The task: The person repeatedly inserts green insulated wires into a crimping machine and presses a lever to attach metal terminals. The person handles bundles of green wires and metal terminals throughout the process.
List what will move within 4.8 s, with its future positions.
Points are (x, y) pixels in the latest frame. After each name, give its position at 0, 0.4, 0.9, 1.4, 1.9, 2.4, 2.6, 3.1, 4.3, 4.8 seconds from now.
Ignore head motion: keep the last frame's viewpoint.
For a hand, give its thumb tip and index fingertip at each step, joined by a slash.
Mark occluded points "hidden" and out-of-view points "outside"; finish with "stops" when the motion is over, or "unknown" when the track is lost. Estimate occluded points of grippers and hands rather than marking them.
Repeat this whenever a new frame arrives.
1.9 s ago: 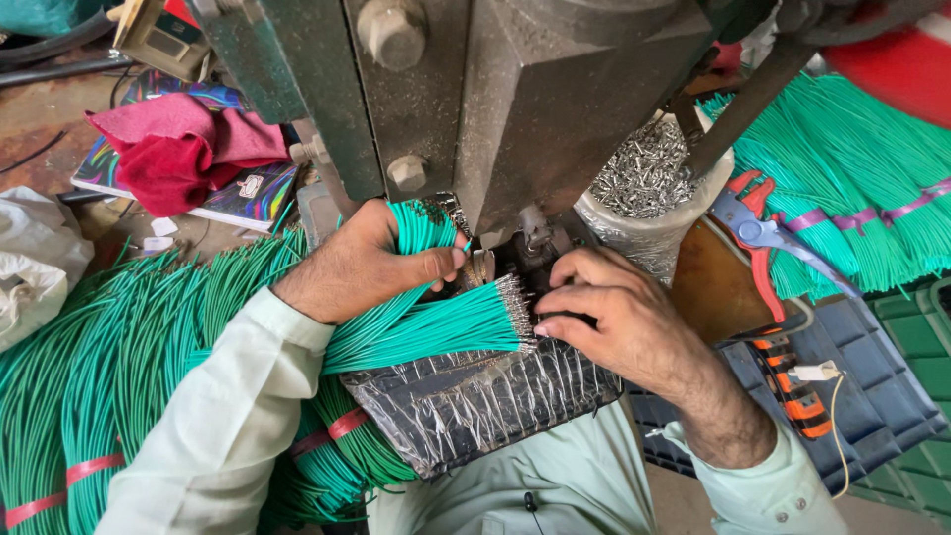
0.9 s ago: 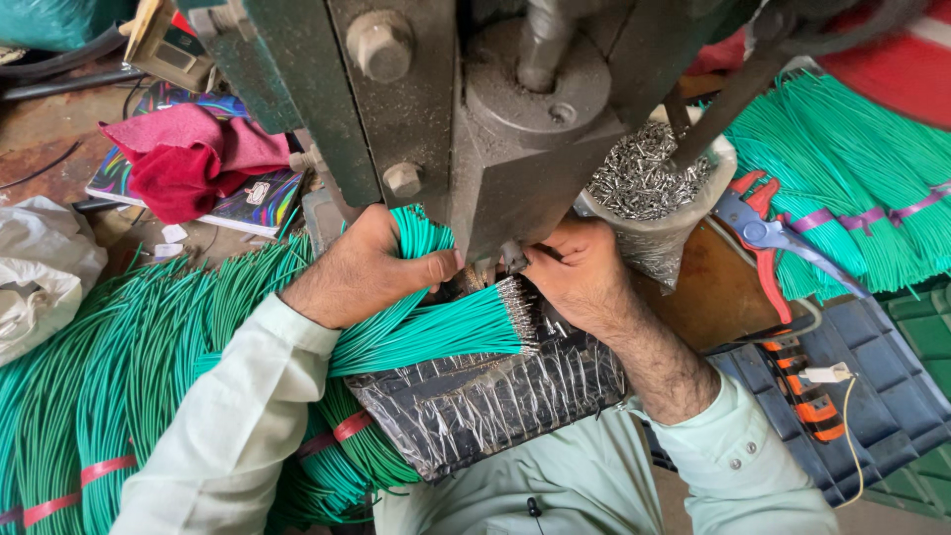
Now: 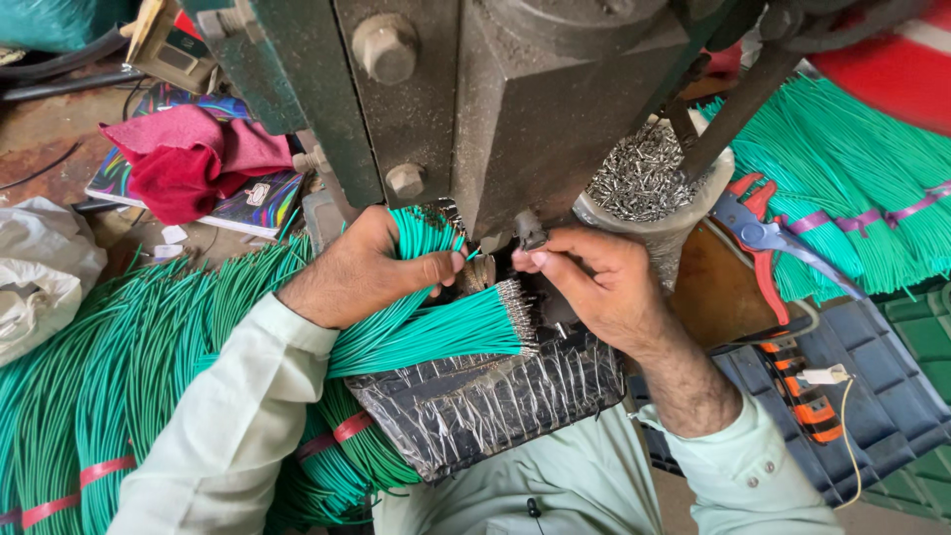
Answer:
left hand: (459, 265)/(454, 275) (460, 265)/(453, 275) (456, 260)/(454, 275) (458, 265)/(453, 274) (461, 263)/(454, 275) (468, 283)/(469, 269) (464, 286)/(463, 273) (453, 266)/(452, 285) stops
right hand: (539, 259)/(527, 256) (505, 259)/(510, 262) (536, 291)/(526, 278) (550, 274)/(544, 264) (508, 257)/(515, 263) (543, 264)/(535, 256) (623, 197)/(620, 177) (639, 200)/(630, 188) (512, 256)/(516, 254) (511, 269)/(508, 262)

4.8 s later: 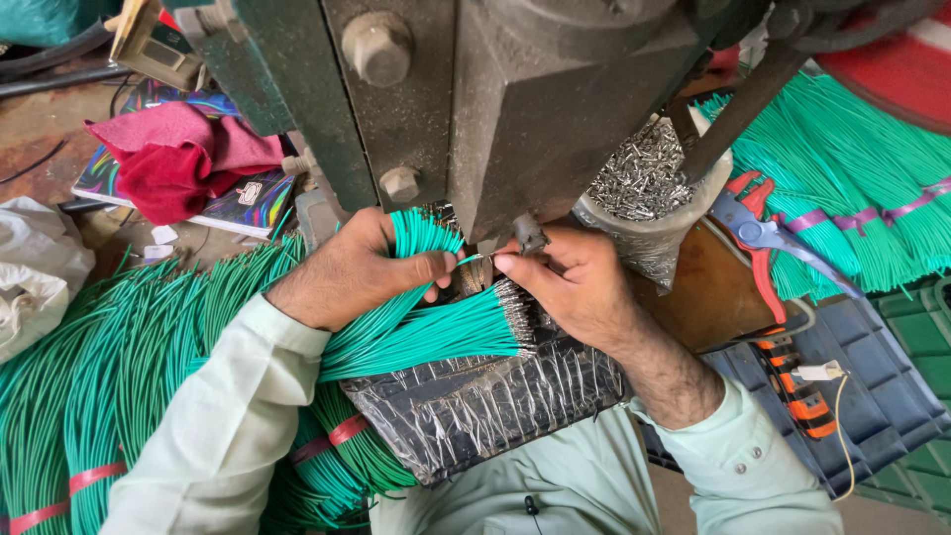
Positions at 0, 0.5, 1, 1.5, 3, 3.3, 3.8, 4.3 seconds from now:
right hand: (507, 268)/(505, 262) (552, 305)/(551, 296) (535, 259)/(526, 244) (503, 258)/(509, 261) (505, 258)/(516, 259) (506, 268)/(506, 261) (554, 296)/(555, 283) (509, 255)/(509, 251)

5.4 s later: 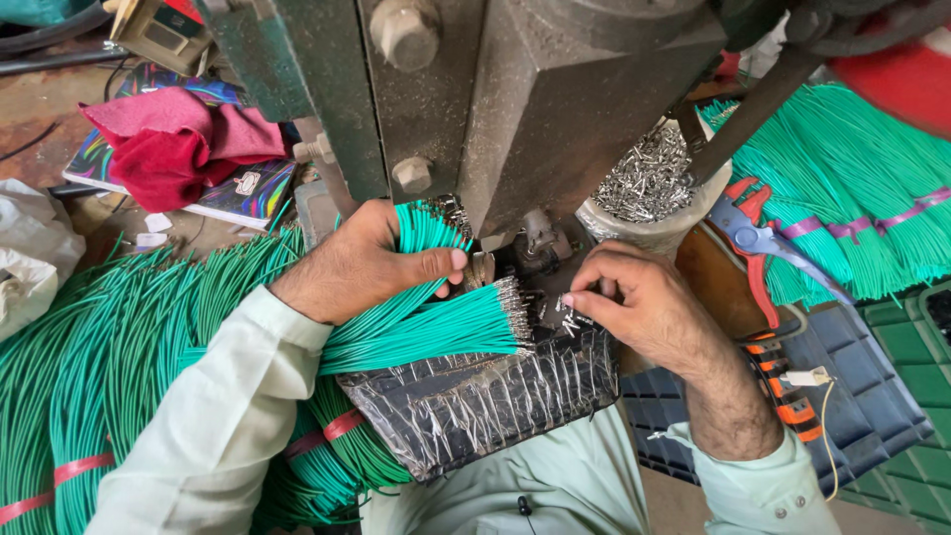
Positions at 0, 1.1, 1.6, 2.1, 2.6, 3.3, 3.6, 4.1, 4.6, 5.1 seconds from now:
right hand: (568, 298)/(574, 292) (513, 271)/(508, 262) (567, 304)/(574, 298) (511, 255)/(514, 255) (503, 256)/(508, 257) (551, 266)/(542, 259) (512, 254)/(514, 249) (506, 258)/(504, 253) (571, 310)/(569, 299) (579, 329)/(577, 314)

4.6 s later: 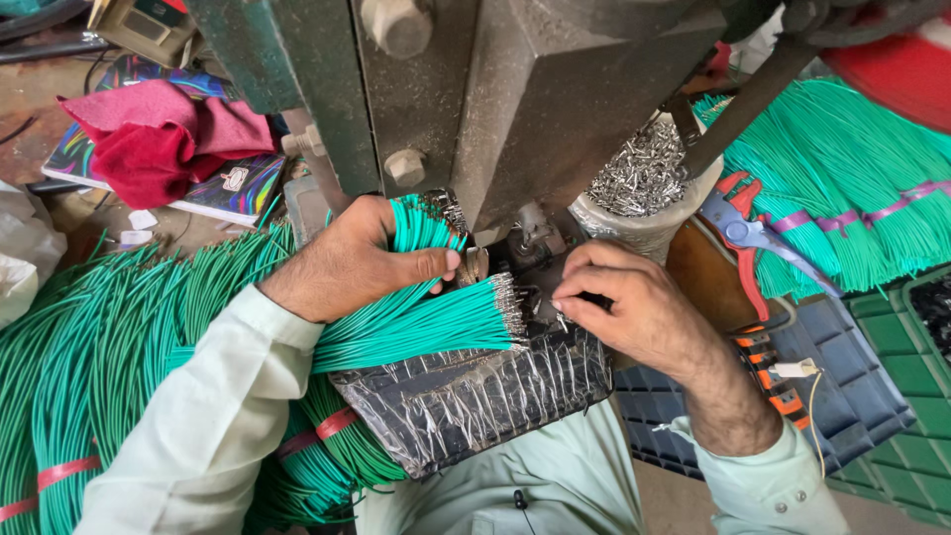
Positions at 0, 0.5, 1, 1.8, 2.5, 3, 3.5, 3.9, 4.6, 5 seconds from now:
left hand: (453, 265)/(456, 267) (454, 265)/(456, 269) (452, 266)/(458, 267) (447, 259)/(432, 277) (454, 271)/(452, 274) (451, 265)/(449, 268) (455, 269)/(453, 265) (458, 263)/(445, 272) (454, 265)/(450, 267) (451, 259)/(440, 273)
right hand: (565, 305)/(563, 294) (573, 324)/(571, 309) (581, 266)/(571, 252) (504, 249)/(505, 253) (561, 292)/(563, 281) (504, 250)/(508, 247) (496, 253)/(508, 255) (496, 250)/(508, 254) (558, 293)/(553, 279) (517, 254)/(511, 243)

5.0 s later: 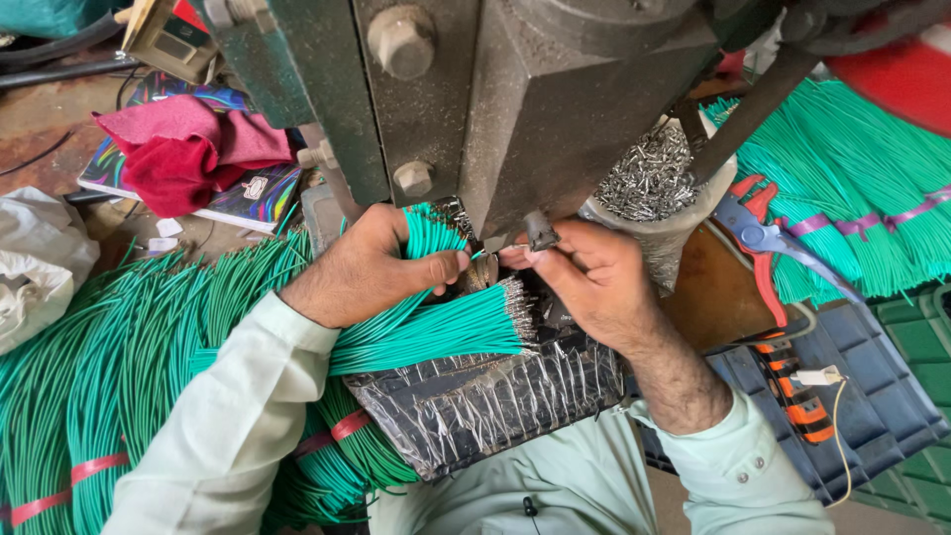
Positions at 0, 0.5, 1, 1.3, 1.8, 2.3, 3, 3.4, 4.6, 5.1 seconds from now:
right hand: (528, 259)/(522, 249) (513, 253)/(513, 256) (559, 306)/(546, 302) (546, 273)/(539, 266) (508, 257)/(515, 258) (536, 281)/(524, 271) (532, 259)/(524, 249) (506, 255)/(513, 261) (518, 255)/(515, 252) (509, 255)/(507, 251)

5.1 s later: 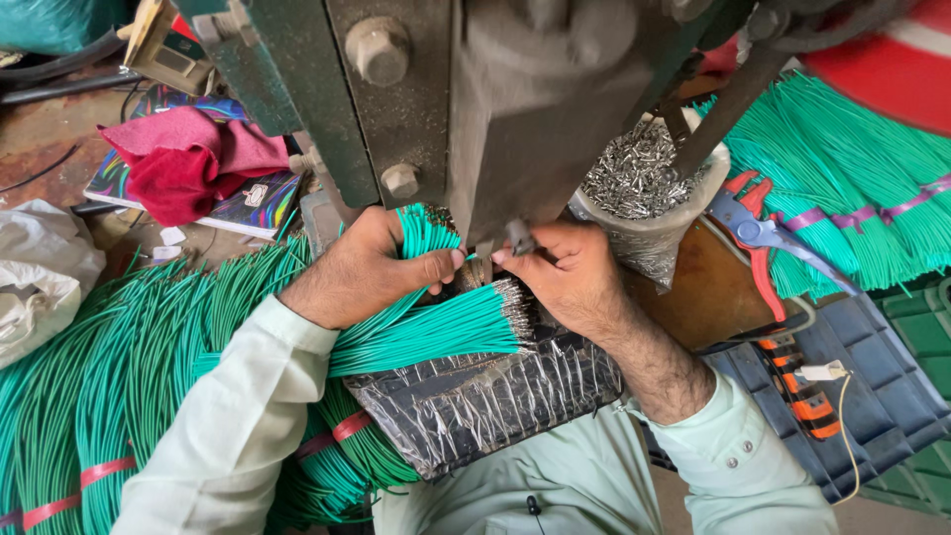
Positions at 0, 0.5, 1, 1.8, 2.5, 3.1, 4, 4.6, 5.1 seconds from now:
left hand: (456, 262)/(443, 281) (458, 270)/(457, 273) (457, 267)/(451, 281) (454, 264)/(446, 280) (466, 288)/(462, 273) (432, 275)/(447, 271) (460, 280)/(456, 283) (455, 268)/(447, 285) (447, 270)/(446, 279)
right hand: (503, 255)/(502, 250) (563, 352)/(560, 339) (555, 338)/(551, 321) (503, 256)/(512, 257) (564, 223)/(556, 218) (628, 206)/(618, 201) (571, 305)/(571, 293) (524, 256)/(517, 243) (510, 251)/(509, 255)

